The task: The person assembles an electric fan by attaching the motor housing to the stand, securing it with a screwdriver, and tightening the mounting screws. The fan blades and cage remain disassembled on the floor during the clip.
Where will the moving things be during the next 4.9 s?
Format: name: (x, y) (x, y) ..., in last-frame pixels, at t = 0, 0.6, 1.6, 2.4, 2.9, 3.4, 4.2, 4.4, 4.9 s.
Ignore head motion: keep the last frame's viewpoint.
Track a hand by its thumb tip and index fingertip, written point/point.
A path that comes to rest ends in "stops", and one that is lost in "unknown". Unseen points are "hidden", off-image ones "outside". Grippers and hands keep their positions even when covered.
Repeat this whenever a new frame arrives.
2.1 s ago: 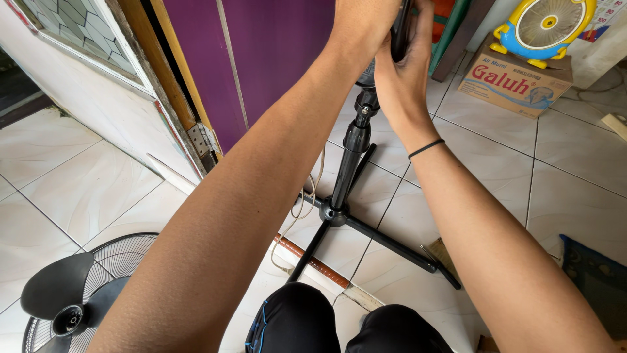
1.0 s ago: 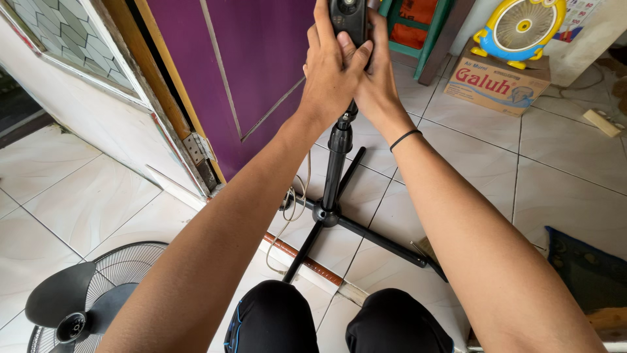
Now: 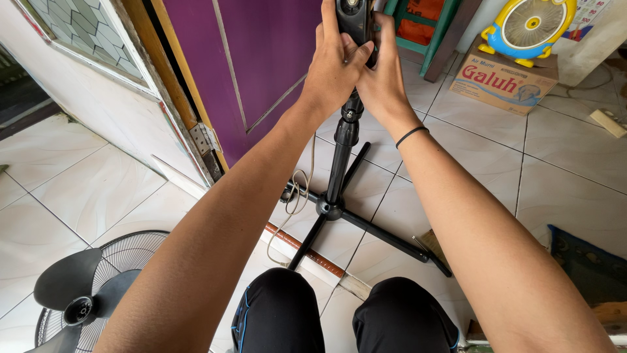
black fan motor housing: (355, 20) (352, 23) (334, 57) stops
left hand: (367, 46)/outside (365, 49)/outside (354, 147)/(337, 128) (358, 127)/(342, 117) (361, 135)/(339, 126) (350, 139)/(334, 127) (348, 132)/(332, 122) (350, 132)/(333, 117) (356, 104)/(338, 85)

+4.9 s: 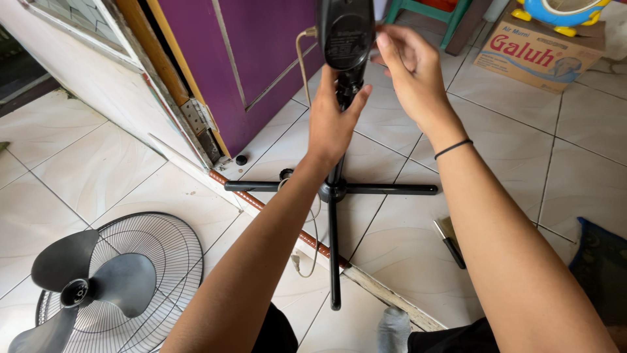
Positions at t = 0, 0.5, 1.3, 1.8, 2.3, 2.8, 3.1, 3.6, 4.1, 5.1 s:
black fan motor housing: (346, 31) (361, 38) (349, 40) (346, 47) stops
black-handled screwdriver: (452, 247) (452, 247) (443, 239) (426, 156) (378, 119) (370, 141) (367, 141) (367, 140) (363, 145) (367, 140)
left hand: (370, 88)/(350, 65) (367, 82)/(351, 65) (351, 78)/(345, 76) (336, 86)/(335, 85) (340, 92)/(354, 99) (350, 91)/(356, 103) stops
right hand: (382, 42)/(378, 34) (427, 196)/(434, 196) (436, 232)/(442, 231) (415, 135)/(424, 132) (365, 110)/(372, 108) (362, 139)/(371, 125) (361, 133)/(367, 126) (362, 127)/(368, 125) (364, 118)/(360, 123) (367, 118)/(360, 121)

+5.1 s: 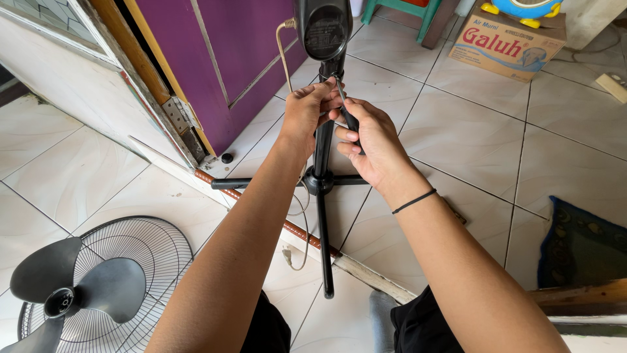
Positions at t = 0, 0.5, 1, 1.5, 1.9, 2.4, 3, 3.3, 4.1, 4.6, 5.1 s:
black-handled screwdriver: (349, 114) (346, 116) (355, 105) (350, 105) (353, 103) stops
left hand: (330, 80)/(337, 89) (329, 80)/(338, 89) (330, 90)/(327, 82) (319, 107)/(334, 71) (321, 100)/(335, 72) (322, 100)/(332, 72) (323, 101)/(332, 74) stops
right hand: (348, 102)/(342, 105) (344, 104)/(340, 105) (348, 110)/(355, 104) (347, 115)/(351, 93) (348, 107)/(358, 94) (351, 108)/(359, 96) stops

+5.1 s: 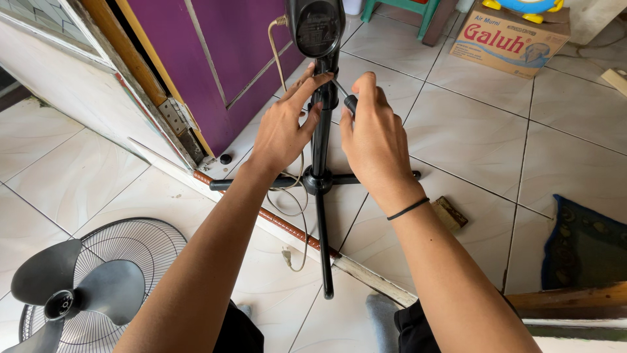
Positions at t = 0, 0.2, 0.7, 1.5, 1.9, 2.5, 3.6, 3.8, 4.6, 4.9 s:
black-handled screwdriver: (350, 100) (350, 100) (353, 101) (350, 100) (350, 100) (351, 97) (349, 100) (350, 101) (356, 104) (352, 113)
left hand: (320, 103)/(329, 73) (320, 104)/(324, 70) (323, 103)/(326, 72) (322, 105)/(325, 73) (321, 102)/(326, 73) (314, 102)/(324, 73) (317, 99)/(325, 72) (317, 100)/(326, 72) (319, 93)/(320, 78) (338, 83)/(344, 97)
right hand: (346, 108)/(357, 97) (346, 107)/(357, 101) (350, 105)/(364, 98) (346, 108)/(359, 100) (347, 106)/(362, 94) (349, 106)/(360, 101) (343, 105)/(354, 98) (344, 103)/(357, 97) (350, 112)/(352, 93) (345, 124)/(347, 94)

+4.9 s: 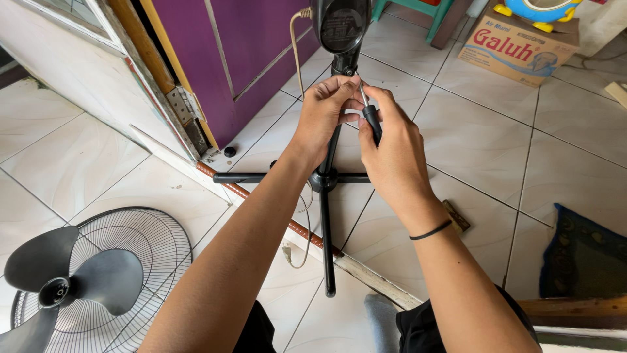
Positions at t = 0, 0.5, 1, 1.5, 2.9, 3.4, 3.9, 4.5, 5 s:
black-handled screwdriver: (369, 112) (372, 106) (369, 107) (367, 103) (359, 93) (365, 107) stops
left hand: (355, 80)/(360, 95) (346, 81)/(357, 85) (344, 81)/(356, 83) (344, 81)/(354, 83) (331, 78)/(333, 61) (343, 104)/(332, 69) (354, 106)/(335, 85) (354, 107)/(335, 86) (349, 102)/(335, 71)
right hand: (361, 122)/(366, 92) (364, 111)/(366, 89) (363, 112)/(363, 92) (361, 104)/(363, 88) (361, 109)/(361, 87) (357, 112)/(362, 89) (359, 106)/(362, 86) (360, 104)/(362, 83) (360, 112)/(364, 89)

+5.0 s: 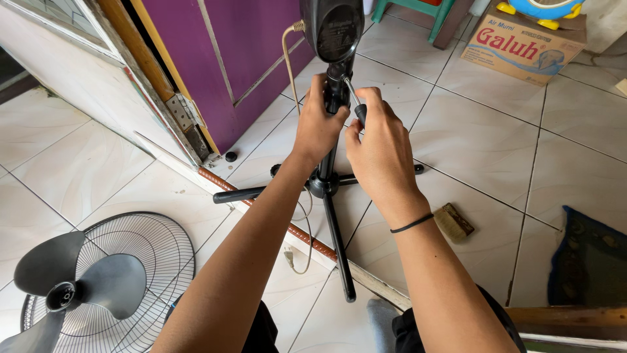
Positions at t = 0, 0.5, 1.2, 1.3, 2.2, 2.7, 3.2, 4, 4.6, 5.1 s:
black-handled screwdriver: (361, 110) (361, 109) (365, 109) (361, 111) (364, 111) (366, 109) (362, 109) (364, 106) (353, 93) (352, 95)
left hand: (345, 108)/(330, 77) (337, 86)/(328, 65) (341, 89)/(330, 67) (340, 89)/(329, 66) (341, 91)/(329, 65) (343, 88)/(327, 55) stops
right hand: (355, 119)/(359, 96) (355, 114)/(356, 93) (358, 112)/(357, 95) (356, 117)/(360, 97) (357, 113)/(360, 95) (359, 113)/(365, 101) (356, 113)/(359, 99) (355, 107)/(356, 93) stops

